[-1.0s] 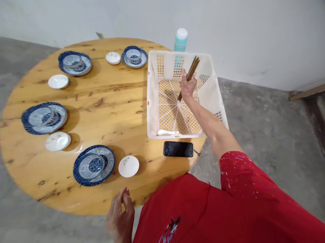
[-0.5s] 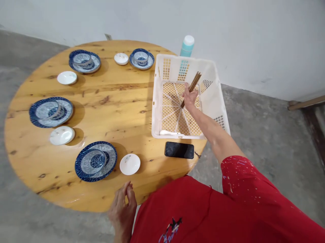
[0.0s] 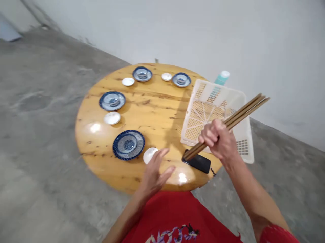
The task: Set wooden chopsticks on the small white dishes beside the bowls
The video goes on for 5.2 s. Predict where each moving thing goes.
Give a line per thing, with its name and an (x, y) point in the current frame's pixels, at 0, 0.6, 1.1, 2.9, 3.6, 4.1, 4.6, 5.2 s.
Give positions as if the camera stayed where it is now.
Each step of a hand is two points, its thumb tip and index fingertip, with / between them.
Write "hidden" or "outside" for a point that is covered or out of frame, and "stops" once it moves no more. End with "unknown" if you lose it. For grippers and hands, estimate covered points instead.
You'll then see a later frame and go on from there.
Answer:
bundle of wooden chopsticks: (226, 127) (150, 167) (138, 175) (140, 164) (133, 169) (138, 167) (140, 164) (142, 163)
pair of wooden chopsticks: hidden hidden hidden (152, 171) (149, 163) (150, 161) (151, 156) (150, 156)
left hand: (170, 167)/(170, 155) (152, 182)/(154, 186) (138, 191)/(143, 191) (140, 181)/(143, 179) (138, 188)/(140, 188) (141, 185)/(142, 188) (144, 178)/(146, 179) (146, 177)/(148, 178)
right hand: (216, 118)/(218, 134) (144, 163)/(151, 166) (141, 171)/(145, 176) (155, 163)/(160, 166) (146, 159)/(150, 162) (147, 157)/(149, 162) (151, 156)/(150, 158) (151, 158)/(149, 161)

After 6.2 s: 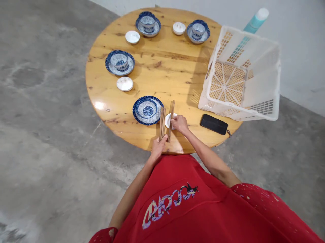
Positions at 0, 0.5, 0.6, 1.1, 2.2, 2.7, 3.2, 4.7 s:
bundle of wooden chopsticks: (162, 126) (153, 123) (157, 122) (163, 114) (162, 109) (165, 124) (140, 128) (64, 103)
pair of wooden chopsticks: hidden hidden hidden hidden hidden hidden (156, 129) (111, 99)
left hand: (167, 135)/(168, 140) (160, 134)/(160, 135) (162, 133)/(162, 135) (166, 127)/(166, 125) (169, 122)/(169, 122) (170, 133)/(175, 138) (150, 138)/(155, 141) (68, 115)/(78, 120)
right hand: (172, 121)/(172, 124) (175, 125)/(174, 124) (174, 125)/(173, 124) (175, 123)/(172, 124) (175, 122)/(173, 121) (169, 121)/(173, 127) (154, 126)/(159, 132) (107, 100)/(111, 108)

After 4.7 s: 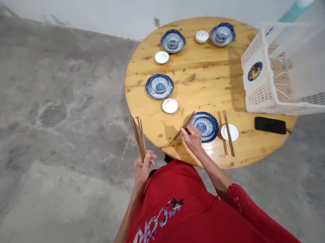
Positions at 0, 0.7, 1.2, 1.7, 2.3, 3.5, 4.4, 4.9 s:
bundle of wooden chopsticks: (140, 140) (152, 124) (146, 115) (148, 112) (149, 111) (151, 108) (140, 116) (140, 119)
pair of wooden chopsticks: (184, 126) (175, 119) (167, 114) (168, 110) (168, 109) (170, 106) (168, 109) (168, 109)
left hand: (150, 152)/(153, 154) (159, 135)/(158, 140) (152, 125)/(150, 130) (154, 122)/(152, 127) (155, 121)/(154, 126) (155, 117)/(155, 124) (144, 128)/(149, 134) (139, 132)/(142, 145)
right hand: (182, 129)/(184, 135) (173, 114)/(175, 121) (166, 107)/(168, 112) (165, 105)/(167, 110) (161, 114)/(161, 116) (162, 112)/(162, 116) (156, 129)/(155, 131) (137, 126)/(142, 135)

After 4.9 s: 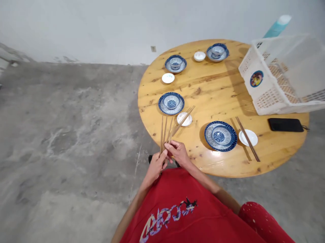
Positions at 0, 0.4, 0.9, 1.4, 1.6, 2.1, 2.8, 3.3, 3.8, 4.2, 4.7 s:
bundle of wooden chopsticks: (165, 138) (119, 137) (90, 144) (92, 114) (92, 101) (102, 85) (106, 75) (124, 72) (147, 70) (155, 73) (159, 71)
pair of wooden chopsticks: hidden (126, 136) (125, 110) (139, 83) (143, 78) (143, 84) (109, 73) (130, 73) (154, 73) (163, 75) (165, 76)
left hand: (167, 151)/(170, 162) (122, 149)/(132, 154) (93, 152)/(107, 153) (94, 120)/(104, 126) (95, 107)/(105, 114) (101, 91)/(108, 99) (98, 81)/(105, 87) (118, 77)/(116, 83) (141, 75)/(137, 79) (149, 77)/(146, 80) (153, 76)/(149, 79)
right hand: (165, 145)/(169, 152) (122, 141)/(129, 148) (120, 112)/(126, 118) (134, 86)/(137, 91) (138, 80)/(141, 85) (139, 83)/(141, 88) (104, 72)/(108, 78) (127, 70)/(129, 77) (153, 70)/(152, 75) (155, 75)/(152, 76) (157, 76)/(154, 78)

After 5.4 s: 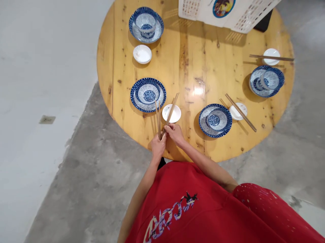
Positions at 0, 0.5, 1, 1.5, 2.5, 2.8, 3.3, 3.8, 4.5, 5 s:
bundle of wooden chopsticks: (158, 121) (156, 121) (158, 120) (158, 120) (152, 126) stops
left hand: (166, 134)/(166, 136) (165, 133)/(165, 133) (166, 133)/(165, 131) (165, 134)/(164, 131) (159, 139)/(161, 139) stops

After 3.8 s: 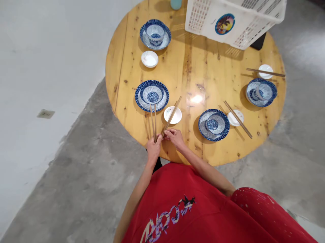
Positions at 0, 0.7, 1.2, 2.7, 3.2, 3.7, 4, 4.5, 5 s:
bundle of wooden chopsticks: (154, 124) (154, 124) (153, 125) (142, 137) (142, 135) (151, 133) (158, 132) (103, 162) (83, 137)
left hand: (161, 136)/(163, 135) (161, 135)/(162, 135) (160, 136)/(161, 135) (151, 147)/(152, 146) (151, 144)/(152, 143) unknown
right hand: (164, 131)/(164, 135) (164, 132)/(164, 135) (170, 129)/(169, 133) (174, 116)/(171, 115) (177, 120)/(172, 114) (177, 137)/(174, 134) (167, 135)/(162, 138) (97, 160)/(101, 159) (75, 140)/(84, 140)

